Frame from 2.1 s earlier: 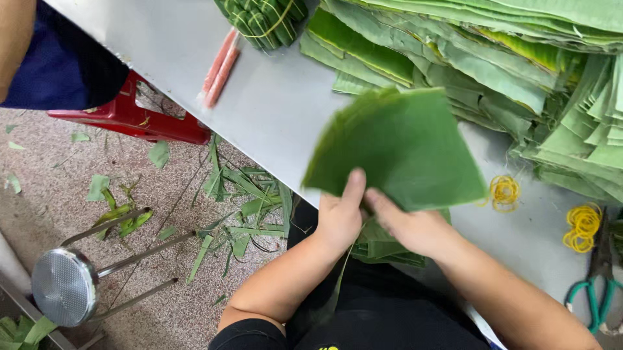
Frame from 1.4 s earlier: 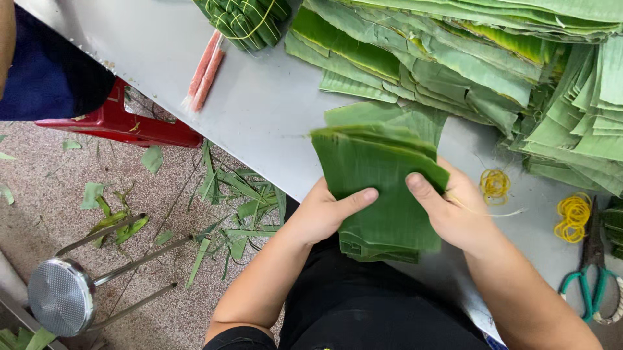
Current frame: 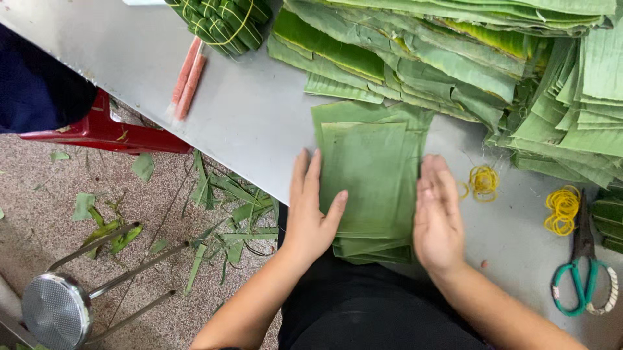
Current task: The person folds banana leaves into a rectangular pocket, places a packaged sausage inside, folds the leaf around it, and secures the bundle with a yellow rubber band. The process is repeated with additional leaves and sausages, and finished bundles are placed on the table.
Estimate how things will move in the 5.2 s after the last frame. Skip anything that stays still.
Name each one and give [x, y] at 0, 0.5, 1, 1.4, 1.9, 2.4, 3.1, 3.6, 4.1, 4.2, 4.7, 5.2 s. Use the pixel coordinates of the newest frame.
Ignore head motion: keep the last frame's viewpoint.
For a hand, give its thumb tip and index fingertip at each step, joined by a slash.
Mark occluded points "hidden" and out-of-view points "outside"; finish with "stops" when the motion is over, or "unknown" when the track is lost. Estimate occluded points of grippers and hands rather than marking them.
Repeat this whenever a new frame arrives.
banana leaf strip torn into small pieces: hidden hidden [559, 10] [429, 86] [295, 169] [347, 209] [359, 181] [347, 200] [308, 172] [296, 163] [263, 136] [240, 149]
wide banana leaf sheet: hidden hidden hidden hidden [463, 47] [434, 58] [434, 58] [434, 58] [410, 80] [402, 84] [370, 194] [372, 200]
left hand: [348, 198]/[325, 155] [346, 209]/[338, 166] [329, 189]/[319, 158] [267, 112]/[302, 101] [286, 164]/[290, 152] [332, 219]/[341, 196] [304, 169]/[325, 164] [355, 193]/[365, 180] [322, 174]/[336, 155] [300, 156]/[324, 151] [312, 149]/[337, 137] [281, 151]/[277, 141]

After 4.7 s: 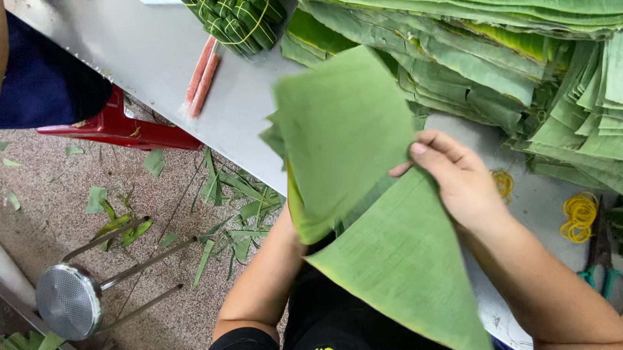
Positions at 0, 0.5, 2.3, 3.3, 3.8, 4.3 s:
banana leaf strip torn into small pieces: [274, 134] [250, 147] [334, 128] [257, 177] [272, 145] hidden
wide banana leaf sheet: [380, 194] [381, 201] [493, 194] [435, 144] [378, 146] [67, 179]
left hand: [323, 148]/[348, 137] [291, 149]/[287, 139] [340, 155]/[347, 129] [281, 166]/[290, 170] [325, 178]/[322, 155] [75, 233]/[20, 220]
right hand: [418, 150]/[404, 147] [410, 217]/[415, 223] [610, 137]/[604, 117] [477, 149]/[472, 141] [417, 189]/[400, 181] [342, 229]/[347, 220]

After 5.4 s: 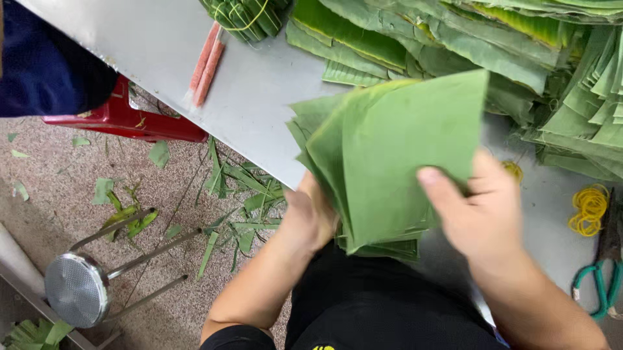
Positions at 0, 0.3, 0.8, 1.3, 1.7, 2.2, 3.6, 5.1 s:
wide banana leaf sheet: [404, 156] [373, 165] [355, 165] [398, 212] [379, 217] [384, 244] [378, 172] [378, 172]
pink sausage in clear wrapper: [208, 73] [208, 73] [208, 73] [208, 73] [208, 73] [208, 73] [361, 188] [404, 191]
left hand: [316, 164]/[346, 145] [349, 168]/[358, 158] [338, 170]/[361, 156] [396, 225]/[404, 205] [344, 185]/[382, 189] [386, 245]/[388, 237] [353, 190]/[360, 183] [372, 213]/[381, 199]
right hand: [429, 173]/[431, 151] [412, 208]/[404, 209] [446, 224]/[412, 203] [400, 182]/[389, 167] [382, 240]/[368, 226] [374, 229]/[400, 222] [389, 205]/[382, 196] [421, 191]/[422, 173]

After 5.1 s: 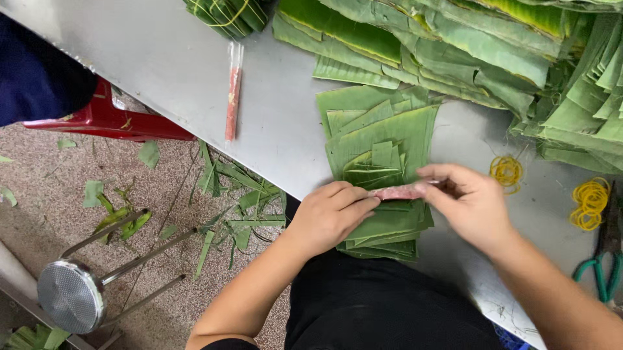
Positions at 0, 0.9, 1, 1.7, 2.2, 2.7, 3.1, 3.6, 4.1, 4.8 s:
rolled banana leaf parcel: hidden [384, 185] [380, 174] [381, 214] [377, 197] [376, 180] [372, 159] [370, 181] [379, 218] [394, 239]
left hand: [367, 214]/[376, 200] [373, 194]/[370, 177] [372, 184]/[370, 168] [371, 224]/[367, 216] [370, 200]/[372, 181] [370, 186]/[371, 171] [368, 170]/[367, 139] [374, 195]/[368, 160] [377, 227]/[376, 205] [381, 243]/[395, 203]
right hand: [417, 191]/[418, 171] [391, 196]/[394, 176] [391, 188]/[392, 171] [391, 223]/[387, 194] [386, 215]/[382, 192] [385, 193]/[380, 172] [385, 168]/[378, 149] [394, 186]/[388, 145] [388, 252]/[379, 203] [388, 248]/[380, 223]

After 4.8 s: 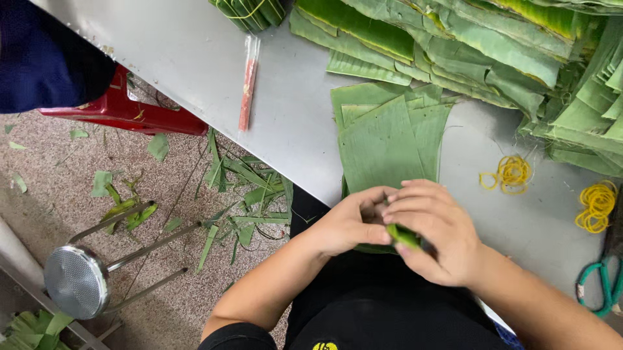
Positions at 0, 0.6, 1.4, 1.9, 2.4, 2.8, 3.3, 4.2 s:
rolled banana leaf parcel: [401, 233] [392, 218] [410, 222] [413, 225] [408, 224] [403, 227] [402, 225] [396, 226]
yellow rubber band: hidden hidden hidden hidden [418, 229] [440, 212] [420, 194] [421, 181]
left hand: [388, 237]/[402, 198] [383, 260]/[385, 183] [404, 247]/[408, 187] [401, 247]/[406, 185] [396, 251]/[402, 188] [396, 267]/[392, 186] [390, 251]/[399, 180] [404, 234]/[371, 190]
right hand: [396, 241]/[389, 216] [414, 210]/[405, 186] [491, 178]/[503, 170] [512, 182]/[522, 180] [417, 224]/[426, 220] [454, 207]/[450, 198] [456, 208]/[436, 213] [434, 200]/[411, 158]

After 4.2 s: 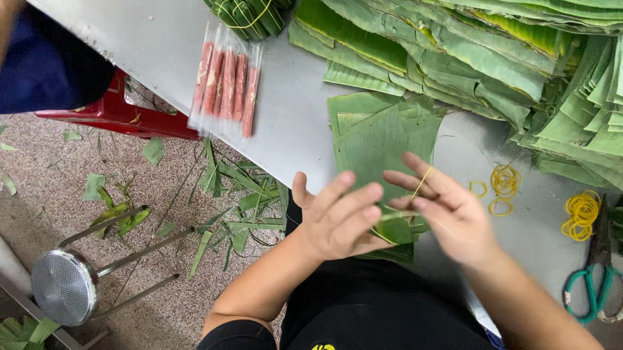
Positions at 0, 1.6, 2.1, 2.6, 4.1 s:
rolled banana leaf parcel: [394, 229] [290, 116] [291, 94] stops
yellow rubber band: [419, 187] [290, 115] [288, 102] stops
long broad banana leaf: hidden hidden hidden [438, 62] [256, 117]
left hand: [401, 238]/[372, 194] [308, 160]/[300, 121] [325, 130]/[319, 93] [335, 94]/[338, 78] [269, 118]/[274, 108]

